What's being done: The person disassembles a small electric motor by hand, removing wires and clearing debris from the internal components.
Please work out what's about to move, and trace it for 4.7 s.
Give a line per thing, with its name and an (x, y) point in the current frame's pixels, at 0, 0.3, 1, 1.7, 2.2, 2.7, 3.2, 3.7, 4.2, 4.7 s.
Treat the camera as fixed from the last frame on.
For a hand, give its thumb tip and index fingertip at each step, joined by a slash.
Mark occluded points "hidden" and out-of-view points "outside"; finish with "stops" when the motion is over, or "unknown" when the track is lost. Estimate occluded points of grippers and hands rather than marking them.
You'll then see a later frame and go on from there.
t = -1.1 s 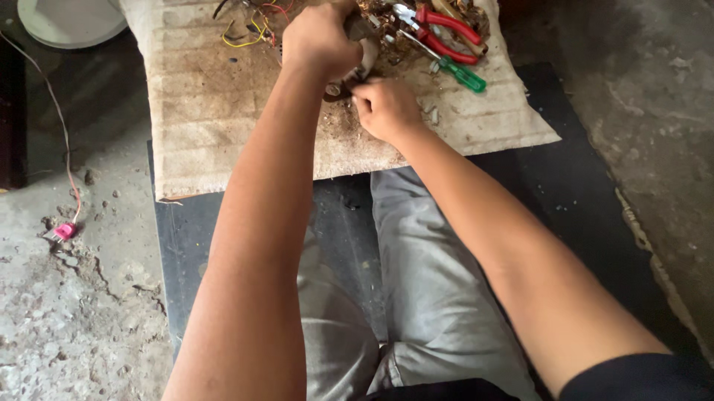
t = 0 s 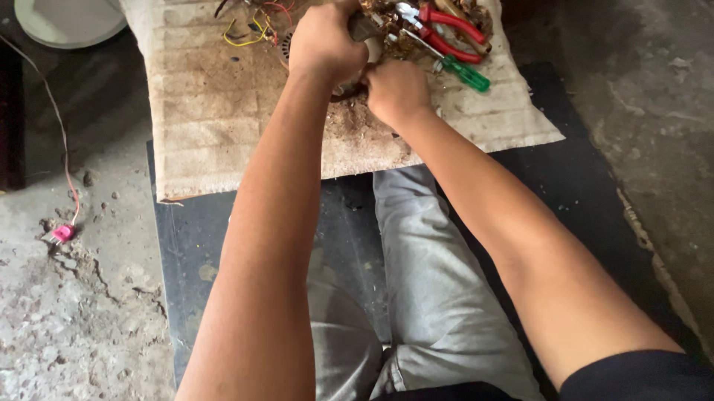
left hand: (355, 44)/(360, 19) (364, 42)/(367, 18) (376, 43)/(336, 26) (379, 43)/(360, 14) (376, 37)/(369, 10) (376, 41)/(362, 16) (376, 41)/(362, 15) (377, 41)/(362, 16) (384, 56)/(366, 5) (345, 51)/(341, 6)
right hand: (370, 91)/(373, 94) (337, 103)/(339, 104) (367, 90)/(363, 85) (379, 80)/(368, 66) (377, 82)/(367, 65) (387, 76)/(389, 70) (369, 83)/(365, 74) (360, 97)/(354, 96) (375, 86)/(365, 81) (379, 88)/(372, 81)

